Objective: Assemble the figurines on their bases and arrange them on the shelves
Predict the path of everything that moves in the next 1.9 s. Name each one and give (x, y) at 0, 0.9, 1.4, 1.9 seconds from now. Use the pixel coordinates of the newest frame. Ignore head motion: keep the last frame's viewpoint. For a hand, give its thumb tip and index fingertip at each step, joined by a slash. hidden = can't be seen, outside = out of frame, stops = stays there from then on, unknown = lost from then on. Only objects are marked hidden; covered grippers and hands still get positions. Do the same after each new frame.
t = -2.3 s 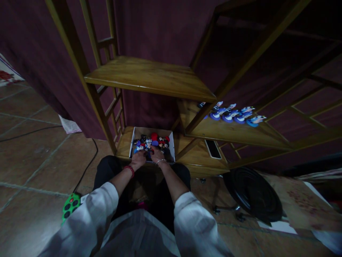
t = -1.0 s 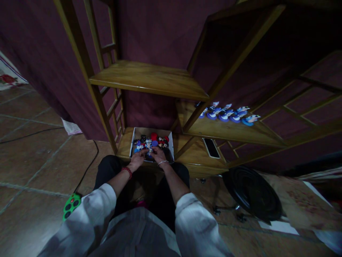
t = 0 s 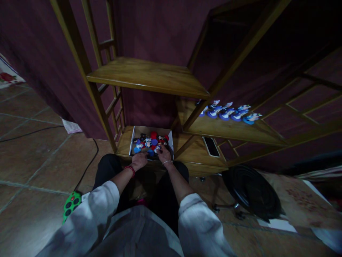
left hand: (146, 157)/(148, 155) (147, 155)/(149, 150) (151, 150)/(154, 146) (155, 147)/(158, 141)

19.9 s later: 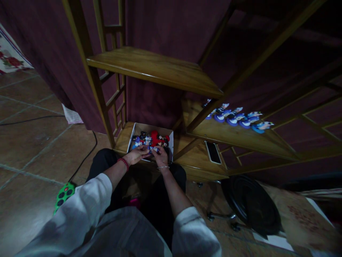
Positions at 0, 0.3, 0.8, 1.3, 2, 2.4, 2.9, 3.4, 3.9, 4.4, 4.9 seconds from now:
small white and purple figurine: (155, 149) (155, 149) (156, 147) (156, 146) (154, 144) (153, 143) (154, 145) (156, 143) (159, 142) (171, 143) (192, 146)
round purple figurine base: (150, 149) (150, 150) (151, 148) (151, 148) (149, 148) (150, 148) (151, 150) (153, 148) (157, 148) (168, 150) (189, 154)
left hand: (149, 151)/(148, 147) (149, 151)/(148, 148) (150, 147)/(149, 147) (150, 145)/(151, 146) (146, 144)/(150, 145) (147, 143)/(151, 144) (148, 146)/(153, 147) (150, 144)/(155, 145) (153, 144)/(158, 144) (166, 148)/(171, 147) (187, 150)/(191, 150)
right hand: (152, 149)/(155, 148) (152, 150)/(155, 148) (154, 148)/(156, 145) (155, 148)/(156, 143) (152, 147)/(153, 141) (152, 146)/(152, 140) (152, 148)/(150, 141) (156, 146)/(154, 136) (160, 145)/(158, 136) (171, 146)/(168, 136) (192, 151)/(192, 139)

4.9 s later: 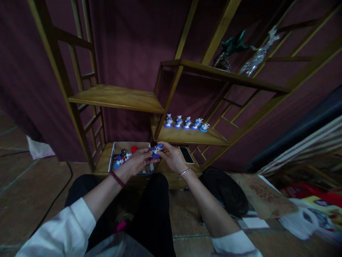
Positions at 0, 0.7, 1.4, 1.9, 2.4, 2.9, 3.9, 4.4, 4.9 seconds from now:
small white and purple figurine: (158, 148) (173, 143) (179, 136) (178, 130) (175, 130) stops
round purple figurine base: (156, 155) (172, 149) (177, 141) (176, 135) (174, 134) stops
left hand: (155, 152)/(157, 151) (171, 148)/(172, 144) (179, 143)/(178, 137) (173, 136)/(178, 131) (174, 136)/(173, 133) (171, 136)/(172, 131) (172, 139)/(174, 135) (171, 139)/(172, 129) (171, 139)/(172, 128)
right hand: (158, 152)/(157, 143) (173, 147)/(173, 140) (179, 143)/(180, 135) (176, 137)/(178, 129) (175, 137)/(176, 128) stops

